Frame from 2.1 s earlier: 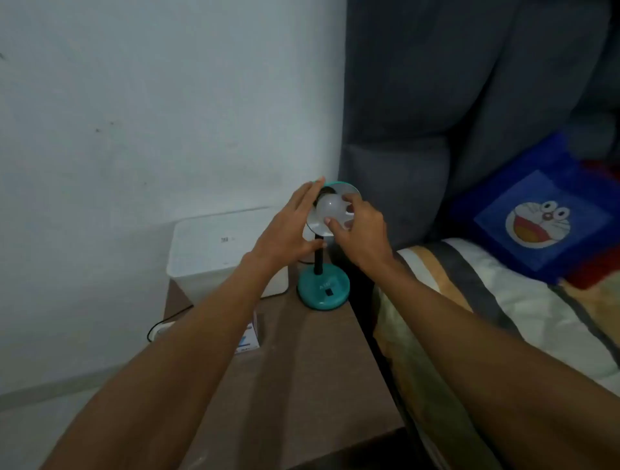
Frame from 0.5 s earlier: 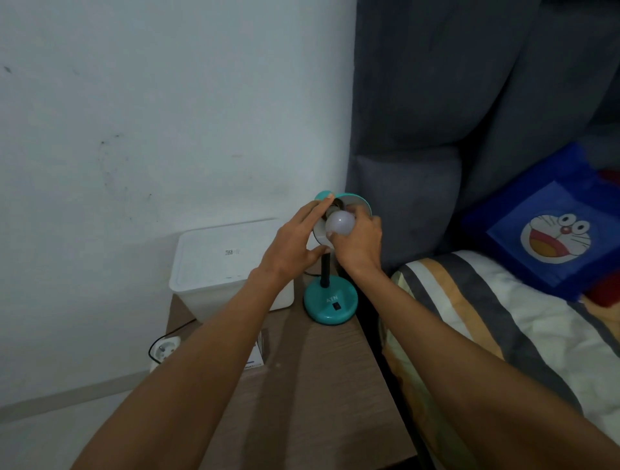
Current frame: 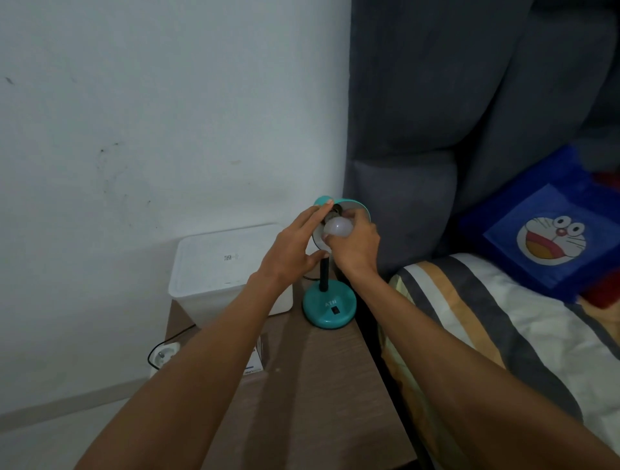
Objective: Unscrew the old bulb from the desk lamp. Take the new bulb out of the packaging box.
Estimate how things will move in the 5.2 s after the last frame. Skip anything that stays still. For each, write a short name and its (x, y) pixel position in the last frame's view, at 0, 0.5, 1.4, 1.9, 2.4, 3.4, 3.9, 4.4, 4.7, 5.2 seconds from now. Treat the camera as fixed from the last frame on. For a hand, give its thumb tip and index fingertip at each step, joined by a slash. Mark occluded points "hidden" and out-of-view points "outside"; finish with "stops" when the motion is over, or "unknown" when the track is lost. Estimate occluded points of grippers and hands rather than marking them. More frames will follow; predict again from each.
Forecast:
white light bulb: (338, 228) (338, 226) (338, 225) (339, 224) (340, 226) (344, 225) (347, 244) (293, 326) (292, 339) hidden
purple and white bulb carton: (254, 360) (254, 360) (254, 360) (254, 360) (254, 360) (254, 360) (254, 360) (254, 360) (240, 347) (240, 347)
left hand: (329, 252)/(328, 202) (325, 254)/(324, 203) (326, 253)/(325, 203) (325, 253)/(324, 205) (324, 254)/(325, 203) (324, 254)/(323, 203) (306, 270)/(292, 219) (251, 352)/(221, 307) (256, 359)/(229, 321) (255, 361)/(228, 320)
right hand: (325, 230)/(343, 213) (326, 222)/(339, 212) (327, 236)/(345, 210) (324, 235)/(345, 215) (324, 234)/(348, 211) (331, 231)/(345, 212) (334, 252)/(355, 230) (294, 329)/(308, 304) (291, 346)/(303, 321) (258, 325)/(260, 304)

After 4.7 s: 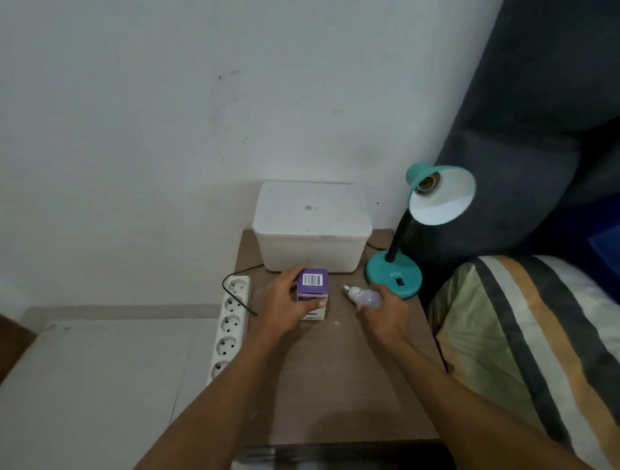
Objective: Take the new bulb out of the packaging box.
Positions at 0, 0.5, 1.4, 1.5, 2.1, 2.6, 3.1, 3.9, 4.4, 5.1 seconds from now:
white light bulb: (364, 298) hidden hidden hidden (374, 290) stops
white light bulb: hidden hidden hidden (314, 284) (314, 280) (311, 284) (323, 264) (339, 294) (342, 308) (344, 316)
right hand: (358, 304)/(372, 285) (334, 276)/(337, 257) (312, 284)/(306, 277) (316, 269)/(309, 265) (314, 275)/(318, 269) (308, 285)/(308, 275) (329, 239)/(326, 230) (335, 248)/(323, 261) (317, 279)/(320, 273) (340, 281)/(339, 289)

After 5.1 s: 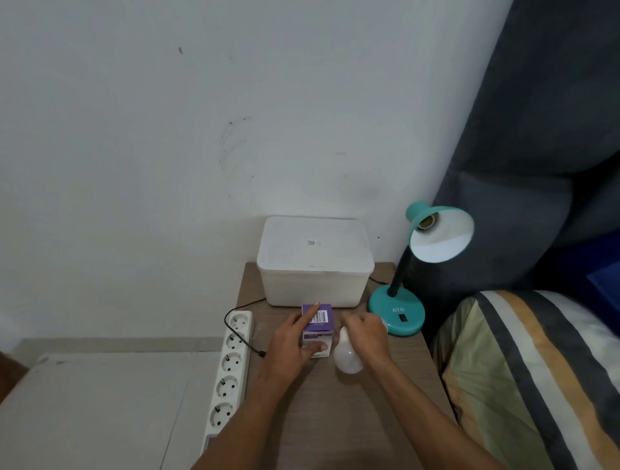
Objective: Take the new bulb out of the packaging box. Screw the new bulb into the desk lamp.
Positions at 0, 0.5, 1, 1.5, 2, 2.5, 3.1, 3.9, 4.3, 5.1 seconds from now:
white light bulb: (348, 354) (408, 306) (459, 248) (446, 238) (450, 234) (444, 235) (446, 236) (444, 235) stops
purple and white bulb carton: (318, 329) (337, 340) stops
left hand: (324, 346)/(316, 300) (364, 312)/(343, 263) (430, 272)/(437, 197) (422, 258)/(438, 205) (426, 253)/(437, 205) (425, 255)/(437, 205) (424, 256)/(439, 206) (425, 257)/(439, 206) (423, 257)/(439, 207) (420, 255)/(436, 205)
right hand: (343, 318)/(342, 325) (412, 283)/(397, 289) (450, 254)/(455, 233) (434, 245)/(455, 221) (442, 236)/(462, 220) (437, 243)/(457, 226) (443, 233)/(461, 232) (453, 228)/(460, 227) (452, 227)/(460, 231) (429, 240)/(450, 225)

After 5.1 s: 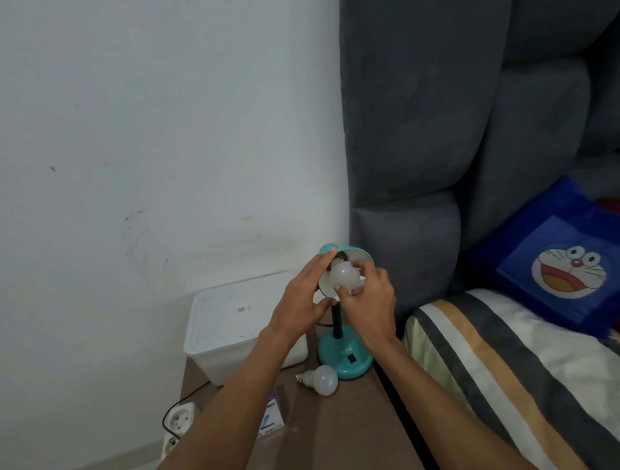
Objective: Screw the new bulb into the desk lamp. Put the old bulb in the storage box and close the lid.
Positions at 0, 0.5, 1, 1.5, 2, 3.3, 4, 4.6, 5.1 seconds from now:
left hand: (335, 299)/(333, 250) (337, 300)/(334, 251) (336, 299)/(334, 250) (334, 299)/(333, 250) (336, 300)/(334, 250) (336, 299)/(333, 250) (335, 300)/(335, 250) (240, 315)/(206, 287) (231, 348)/(206, 310)
right hand: (336, 284)/(352, 264) (334, 285)/(350, 261) (333, 285)/(351, 261) (337, 275)/(357, 267) (337, 277)/(357, 270) (333, 274)/(359, 262) (341, 271)/(360, 260) (247, 297)/(274, 265) (246, 345)/(287, 291)

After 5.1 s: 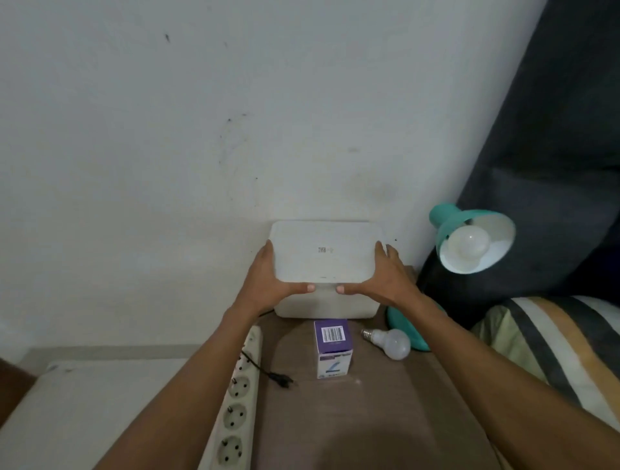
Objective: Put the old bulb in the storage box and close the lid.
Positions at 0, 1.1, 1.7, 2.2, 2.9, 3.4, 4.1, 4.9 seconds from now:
white light bulb: (389, 342) (389, 342) (389, 342) (389, 342) (385, 340) (367, 279) (341, 274) (341, 274)
white storage box lid: (325, 251) (338, 361) outside (347, 465) stops
left hand: (314, 288)/(291, 241) (327, 446)/(277, 349) outside/(272, 459) (323, 414)/(286, 392) (321, 282)/(271, 254) (319, 280)/(272, 249) (314, 278)/(278, 248) (324, 448)/(297, 421)
right hand: (333, 288)/(375, 244) (362, 441)/(409, 346) outside/(426, 451) (394, 428)/(416, 398) (381, 350)/(392, 323) (365, 289)/(377, 264) (331, 271)/(342, 254) (400, 412)/(410, 392)

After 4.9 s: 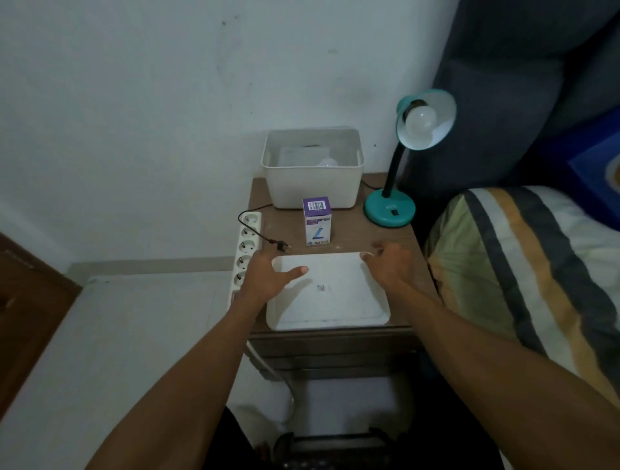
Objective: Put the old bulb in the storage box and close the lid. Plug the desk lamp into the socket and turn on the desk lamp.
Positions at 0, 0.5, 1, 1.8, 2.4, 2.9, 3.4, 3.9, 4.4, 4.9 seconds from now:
white storage box lid: (326, 290) (330, 293) (323, 231) (314, 143) stops
black plug with cord: (280, 244) (280, 244) (280, 244) (280, 244) (280, 244) (280, 244) (280, 244) (275, 242) (254, 215) (246, 227)
left hand: (308, 267)/(289, 259) (319, 303)/(281, 275) (307, 249)/(265, 217) (300, 149)/(269, 131) (297, 149)/(268, 137) (295, 149)/(267, 136) (263, 180)/(236, 167) (267, 261)/(238, 234) (263, 260)/(240, 232) (263, 263)/(244, 234)
right hand: (364, 251)/(373, 243) (363, 295)/(375, 275) (358, 231)/(381, 203) (338, 144)/(361, 127) (333, 144)/(356, 135) (332, 146)/(353, 142) (286, 152)/(286, 150) (271, 246)/(275, 243) (250, 219)/(248, 212) (244, 229)/(243, 223)

